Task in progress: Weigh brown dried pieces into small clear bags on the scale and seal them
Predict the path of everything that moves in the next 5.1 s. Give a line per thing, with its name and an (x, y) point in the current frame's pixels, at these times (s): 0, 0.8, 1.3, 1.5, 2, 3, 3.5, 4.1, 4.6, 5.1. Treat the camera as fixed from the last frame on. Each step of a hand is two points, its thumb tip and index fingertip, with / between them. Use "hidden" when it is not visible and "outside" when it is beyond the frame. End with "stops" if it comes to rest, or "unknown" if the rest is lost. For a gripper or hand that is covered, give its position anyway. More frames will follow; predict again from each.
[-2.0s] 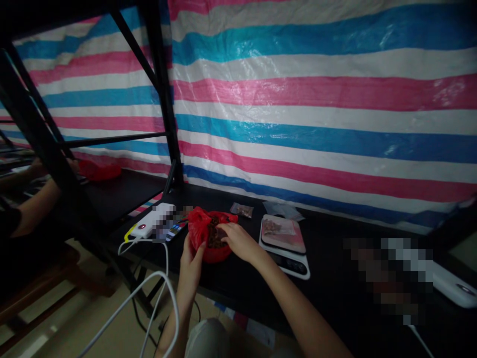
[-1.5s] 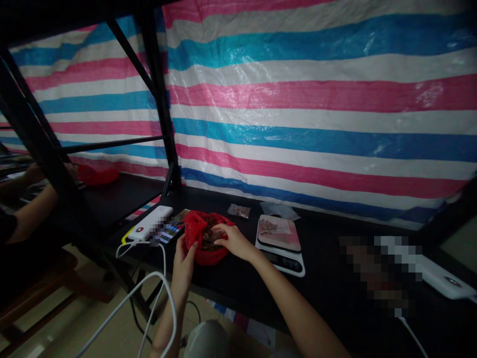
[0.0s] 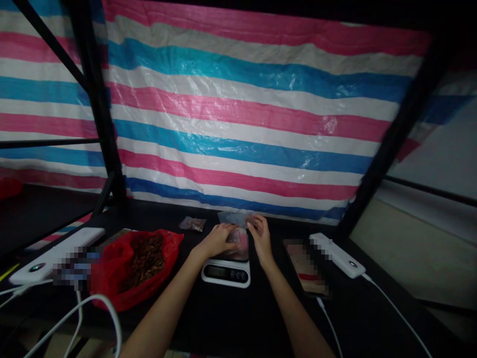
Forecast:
small clear plastic cup: (253, 222) (244, 219) (247, 219) (245, 220) (248, 220) (234, 229) (148, 274) hidden hidden (154, 243)
small clear zip bag: (236, 242) (229, 230) (228, 231) (228, 230) (228, 229) (225, 244) stops
left hand: (240, 247)/(241, 227) (235, 227)/(237, 219) (237, 228)/(242, 220) (238, 229)/(242, 221) (238, 229)/(240, 220) (172, 226)/(170, 220) (145, 237)/(142, 241) (138, 230)/(145, 229) (142, 224)/(146, 226) (137, 224)/(137, 227)
right hand: (249, 223)/(254, 217) (248, 223)/(248, 214) (251, 223)/(255, 216) (251, 223)/(251, 216) (255, 223)/(257, 211) (238, 231)/(236, 217) (142, 286)/(142, 266) (156, 256)/(156, 256) (159, 258)/(155, 242) (152, 253)/(155, 238)

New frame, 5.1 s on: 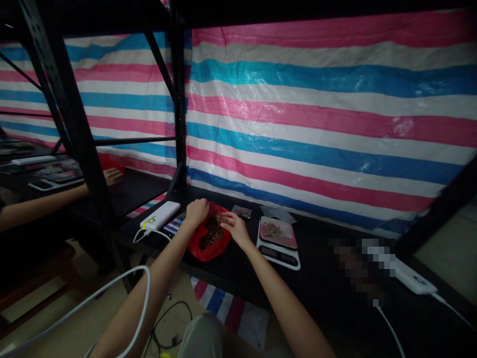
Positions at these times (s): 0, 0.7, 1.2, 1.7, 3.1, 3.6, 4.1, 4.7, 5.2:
small clear plastic cup: (221, 219) (293, 207) (293, 208) (290, 209) (292, 208) (288, 210) (294, 209) (291, 210) (235, 228)
small clear zip bag: (276, 231) (278, 228) (282, 230) (278, 221) (276, 219) (275, 220) (276, 221) (276, 229) (276, 231)
left hand: (208, 203)/(205, 206) (282, 235)/(278, 216) (285, 236)/(284, 223) (286, 227)/(284, 220) (281, 216)/(282, 212) (280, 217)/(282, 212) (284, 226)/(282, 218) (276, 217)/(277, 216) (217, 208)/(213, 197)
right hand: (221, 225)/(222, 215) (290, 210)/(294, 201) (291, 212)/(295, 204) (290, 213)/(292, 203) (294, 212)/(296, 202) (294, 212)/(294, 207) (299, 211)/(301, 204) (294, 211)/(295, 205) (239, 232)/(235, 215)

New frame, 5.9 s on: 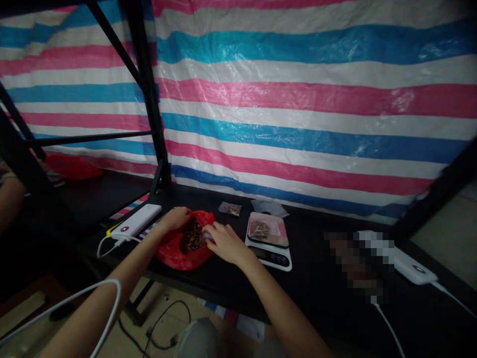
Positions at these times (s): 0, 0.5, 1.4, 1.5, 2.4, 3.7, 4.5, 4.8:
red plastic bag of brown dried pieces: (187, 241) (190, 240) (186, 242) (186, 242) (191, 227) stops
small clear plastic cup: (208, 234) (209, 234) hidden hidden (210, 213) (279, 203) (274, 203) (278, 203)
small clear zip bag: (265, 229) (265, 229) (265, 229) (265, 229) (265, 229) (272, 229) (263, 217) (263, 215)
left hand: (191, 214)/(191, 219) (194, 212)/(197, 217) (197, 219)/(191, 223) (195, 218)/(192, 224) (201, 197)/(200, 192) (280, 243)/(276, 221) (267, 213)/(267, 208) (266, 212)/(267, 208)
right hand: (209, 242)/(204, 234) (211, 239)/(205, 227) (209, 238)/(201, 228) (209, 238)/(200, 229) (214, 220)/(212, 206) (283, 206)/(281, 197) (279, 206)/(276, 198) (280, 206)/(283, 201)

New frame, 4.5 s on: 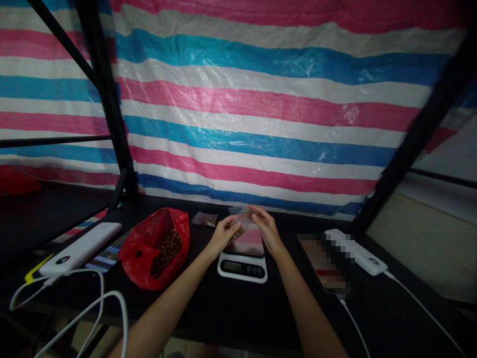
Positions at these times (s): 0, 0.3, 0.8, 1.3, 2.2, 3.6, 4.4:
small clear plastic cup: (247, 212) (251, 212) (249, 214) (249, 214) (263, 206) (264, 212) (273, 224)
small clear zip bag: (238, 228) (237, 226) (237, 227) (237, 227) (242, 235) stops
left hand: (241, 223)/(242, 217) (240, 222)/(242, 217) (242, 224)/(243, 218) (241, 223)/(243, 218) (238, 226)/(241, 217) (240, 229)/(241, 222) (227, 219)/(231, 218)
right hand: (253, 215)/(250, 207) (253, 215)/(257, 209) (254, 214)/(253, 206) (254, 214)/(254, 207) (269, 208)/(270, 209) (266, 210)/(268, 210) (251, 228)/(251, 232)

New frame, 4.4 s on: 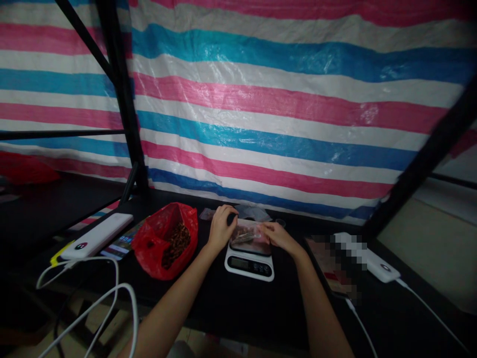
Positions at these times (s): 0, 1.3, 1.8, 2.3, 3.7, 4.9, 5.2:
small clear zip bag: (248, 235) (244, 225) (244, 225) (243, 228) stops
right hand: (259, 226)/(258, 230) (253, 220)/(250, 220) (253, 219)/(254, 212) (251, 220)/(255, 219) (250, 220)/(249, 223) stops

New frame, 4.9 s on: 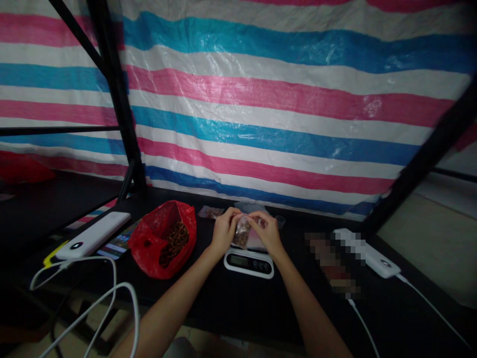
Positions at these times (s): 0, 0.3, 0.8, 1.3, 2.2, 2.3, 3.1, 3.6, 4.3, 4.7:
small clear zip bag: (242, 230) (243, 228) (244, 230) (244, 232) (243, 228) (246, 226) (244, 226) (237, 220) (211, 211) (214, 211)
left hand: (239, 214)/(242, 215) (241, 214)/(241, 214) (243, 216)/(244, 216) (245, 217)/(245, 217) (239, 211)/(242, 215) (235, 207)/(239, 214) (241, 212)/(242, 217) (229, 204)/(231, 214) (208, 204)/(207, 194) (213, 208)/(219, 204)
right hand: (248, 218)/(247, 219) (251, 216)/(250, 218) (249, 217)/(248, 218) (249, 217)/(249, 220) (252, 215)/(250, 218) (257, 212)/(254, 214) (255, 212)/(251, 215) (255, 212)/(251, 211) (263, 215)/(255, 208) (248, 210)/(244, 209)

